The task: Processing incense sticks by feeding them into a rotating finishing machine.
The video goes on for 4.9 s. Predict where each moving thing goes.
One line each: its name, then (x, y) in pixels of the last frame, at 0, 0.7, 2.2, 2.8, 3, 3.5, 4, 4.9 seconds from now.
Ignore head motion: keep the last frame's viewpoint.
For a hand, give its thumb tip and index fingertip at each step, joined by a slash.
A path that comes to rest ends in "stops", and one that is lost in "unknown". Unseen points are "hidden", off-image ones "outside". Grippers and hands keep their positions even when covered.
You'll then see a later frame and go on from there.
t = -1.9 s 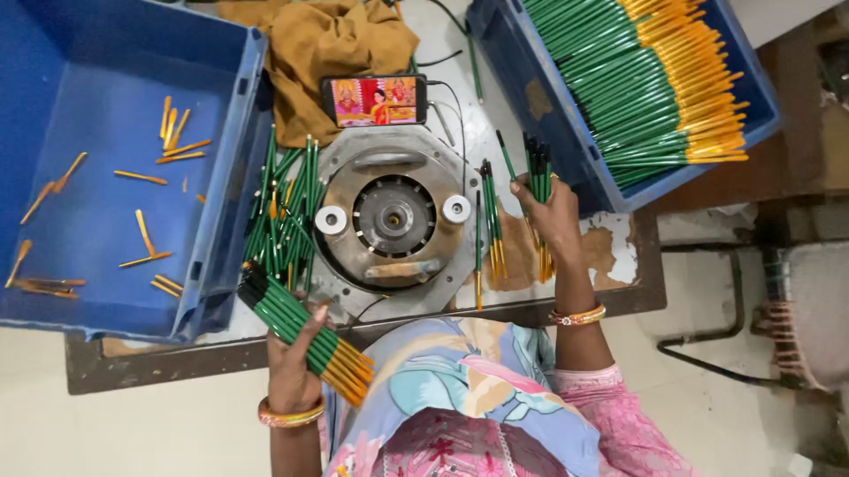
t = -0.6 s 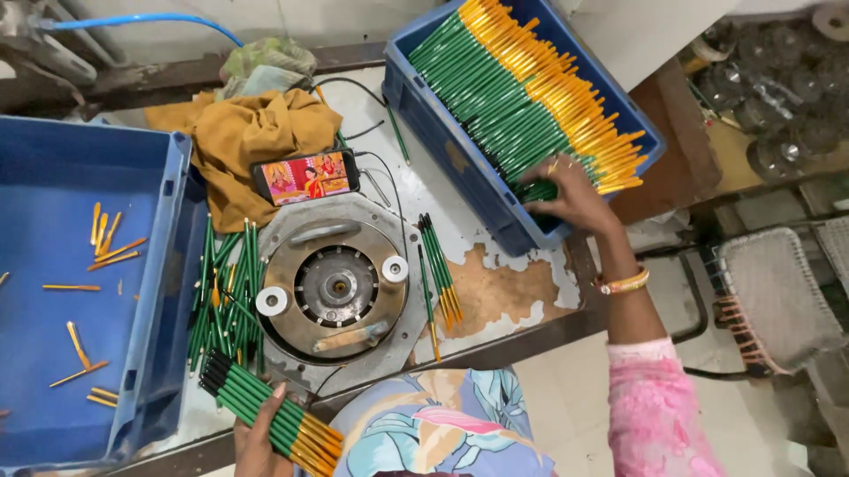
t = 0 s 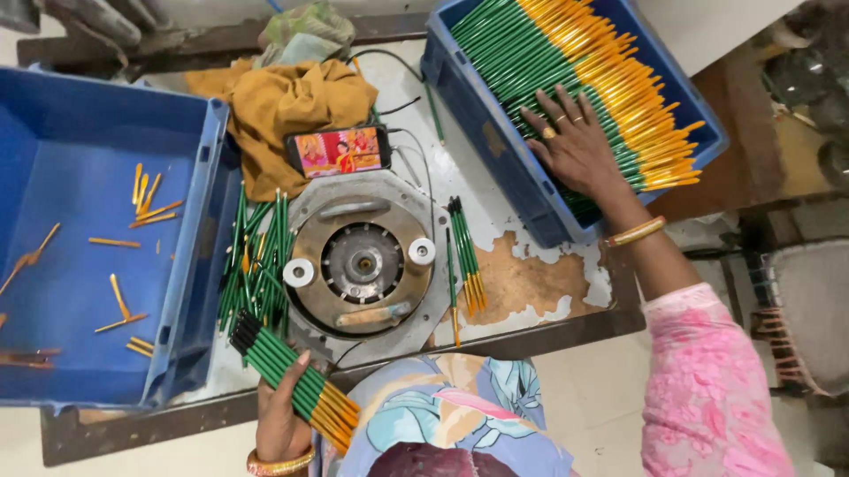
large bundle of green and gold brushes: (293, 379) (334, 385) (305, 384) (313, 403) (278, 406) (296, 400) (297, 396) (300, 386)
bunch of green and gold brushes: hidden hidden hidden (337, 335) (386, 249) (370, 285) (376, 276) (396, 276)
left hand: (301, 361)/(293, 354) (352, 388)/(352, 347) (319, 372)/(322, 356) (338, 400)/(330, 377) (296, 384)/(286, 372) (305, 386)/(303, 372) (302, 378)/(295, 362) (312, 377)/(313, 367)
right hand: (529, 145)/(524, 110) (374, 308)/(359, 283) (358, 438)/(332, 421) (333, 310)/(340, 306) (408, 228)/(411, 228) (372, 280)/(375, 277) (370, 277)/(377, 272) (406, 272)/(406, 268)

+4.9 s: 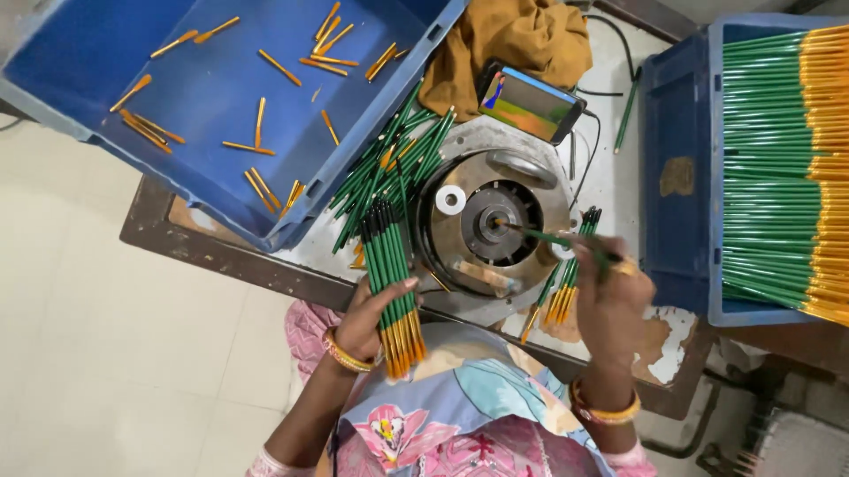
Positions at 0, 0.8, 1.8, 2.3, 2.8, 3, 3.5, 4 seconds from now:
large bundle of green and gold brushes: (391, 286) (390, 296) (392, 280) (397, 292) (390, 288) (395, 293) (392, 290) (414, 297)
bunch of green and gold brushes: (564, 242) (522, 226) (520, 235) (534, 231) (588, 260) (521, 241) (513, 237) (512, 288)
left hand: (409, 285)/(407, 275) (412, 296)/(410, 281) (412, 284)/(411, 275) (421, 301)/(420, 281) (415, 288)/(411, 274) (415, 290)/(412, 272) (411, 283)/(413, 276) (441, 314)/(430, 304)
right hand: (579, 244)/(578, 240) (512, 226)/(516, 219) (512, 240)/(516, 225) (519, 229)/(517, 221) (554, 258)/(551, 241) (519, 249)/(523, 221) (506, 240)/(509, 217) (488, 297)/(492, 283)

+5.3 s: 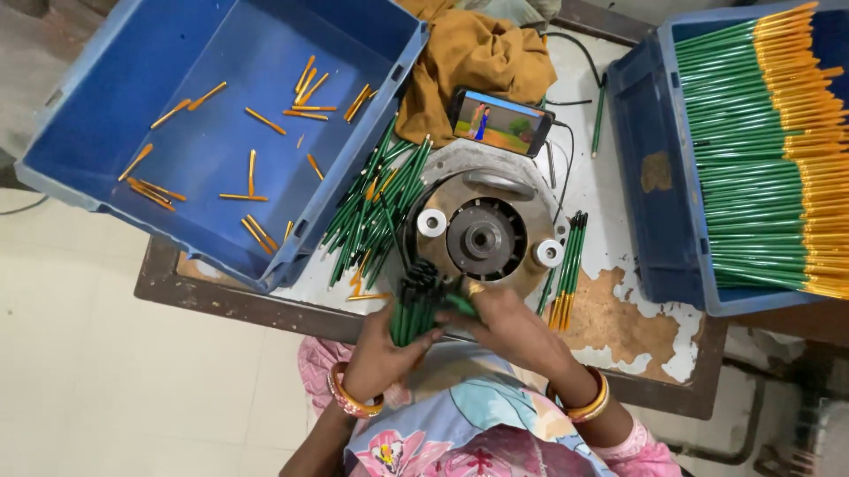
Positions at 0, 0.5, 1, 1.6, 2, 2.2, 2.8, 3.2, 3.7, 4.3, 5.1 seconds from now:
large bundle of green and gold brushes: (414, 315) (393, 315) (389, 308) (404, 309) (390, 309) (384, 303) (388, 316) (389, 311) (383, 301) (404, 309) (395, 310)
bunch of green and gold brushes: (462, 301) (506, 251) (500, 248) (522, 277) (515, 250) (510, 245) (519, 261) (584, 249) (511, 250) (512, 270) (509, 254)
left hand: (437, 336)/(429, 315) (416, 311)/(409, 301) (402, 299)/(400, 292) (427, 310)/(420, 291) (407, 307)/(406, 288) (401, 303)/(399, 294) (412, 320)/(408, 302) (406, 310)/(398, 283) (402, 299)/(400, 286) (430, 324)/(425, 304) (413, 306)/(414, 292)
right hand: (466, 305)/(467, 279) (501, 252)/(504, 227) (488, 252)/(494, 231) (499, 283)/(503, 269) (523, 256)/(526, 238) (507, 257)/(507, 231) (495, 253)/(503, 240) (552, 240)/(560, 239) (507, 258)/(506, 231) (494, 264)/(498, 251) (504, 259)/(502, 234)

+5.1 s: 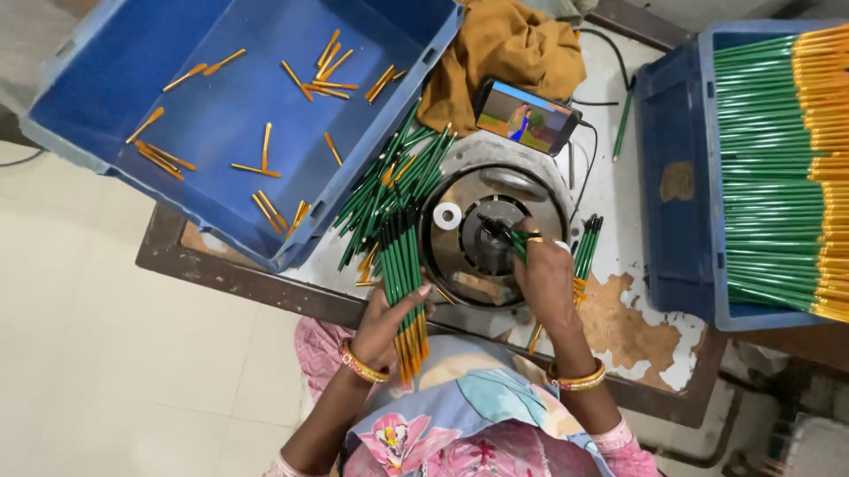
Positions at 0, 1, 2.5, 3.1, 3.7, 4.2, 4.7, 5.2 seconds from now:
large bundle of green and gold brushes: (403, 294) (401, 288) (401, 287) (398, 286) (414, 290) (413, 282) (408, 263) (435, 265)
bunch of green and gold brushes: (523, 248) (585, 253) (594, 249) (522, 249) (488, 278) (524, 236) (513, 229) (490, 273)
left hand: (423, 292)/(424, 277) (421, 284)/(412, 270) (420, 290)/(414, 275) (417, 290)/(416, 275) (442, 307)/(438, 295) (433, 281)/(425, 268) (423, 258)/(420, 248) (449, 291)/(448, 264)
right hand: (516, 253)/(518, 227) (545, 250)/(552, 245) (559, 240)/(569, 234) (511, 249)/(524, 219) (476, 272)/(495, 257) (514, 242)/(525, 204) (504, 234)/(517, 205) (460, 286)/(470, 264)

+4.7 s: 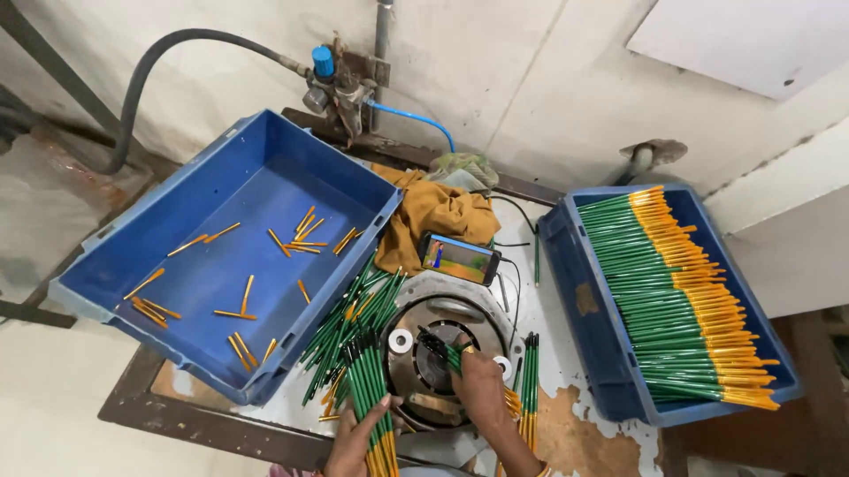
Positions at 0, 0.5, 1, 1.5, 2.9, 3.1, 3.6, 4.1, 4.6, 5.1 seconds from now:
large bundle of green and gold brushes: (371, 408) (396, 404) (372, 413) (370, 414) (370, 417) (370, 419) (363, 421) (369, 414) (378, 412) (383, 410)
bunch of green and gold brushes: (462, 362) (442, 399) (467, 368) (463, 362) (465, 366) (469, 367) (501, 365) (469, 366) (449, 384) (490, 386)
left hand: (385, 400)/(382, 391) (411, 428)/(408, 402) (389, 413)/(388, 402) (385, 411)/(386, 401) (389, 416)/(391, 405) (389, 426)/(383, 411) (380, 408)/(383, 397) (385, 410)/(385, 397) (401, 428)/(396, 414) (400, 423)/(397, 414)
right hand: (454, 367)/(460, 340) (417, 415)/(424, 394) (459, 374)/(462, 336) (455, 367)/(462, 336) (454, 370)/(462, 341) (458, 374)/(466, 343) (484, 367)/(489, 347) (461, 369)/(468, 339) (430, 395)/(435, 360) (462, 390)/(468, 382)

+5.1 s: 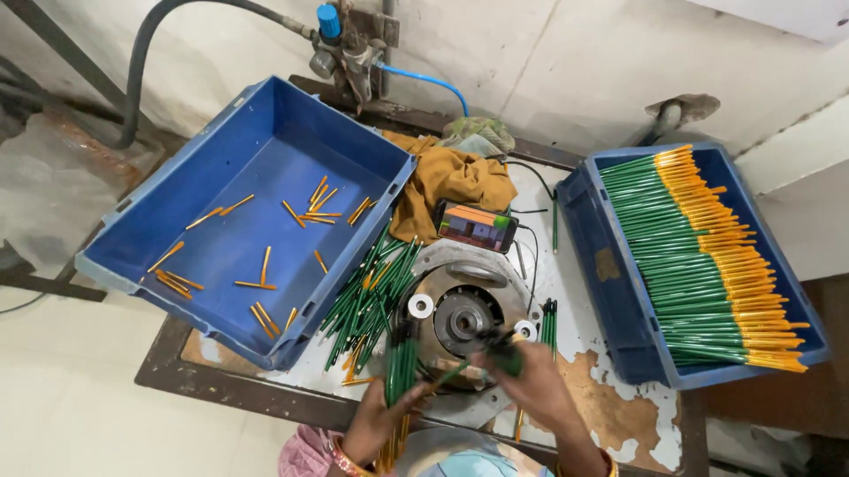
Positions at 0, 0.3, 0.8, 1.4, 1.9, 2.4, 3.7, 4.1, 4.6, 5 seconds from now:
large bundle of green and gold brushes: (399, 380) (382, 383) (388, 384) (364, 362) hidden hidden (393, 389) (403, 398) (401, 395) (394, 396)
bunch of green and gold brushes: (505, 358) (491, 332) (488, 345) (661, 306) (695, 245) hidden hidden hidden hidden hidden
few green and gold brushes: hidden hidden hidden hidden hidden hidden (495, 334) (502, 363) (517, 335) (498, 340)
left hand: (416, 393)/(414, 384) (400, 379)/(395, 359) (405, 384)/(405, 369) (380, 378)/(378, 365) unknown
right hand: (478, 361)/(484, 354) (486, 340)/(494, 307) (478, 342)/(483, 317) (632, 289)/(627, 274) (632, 243)/(655, 198) (631, 272)/(626, 248) (484, 332)/(491, 332) (488, 361)/(490, 353) (522, 343)/(523, 338) (488, 342)/(496, 337)

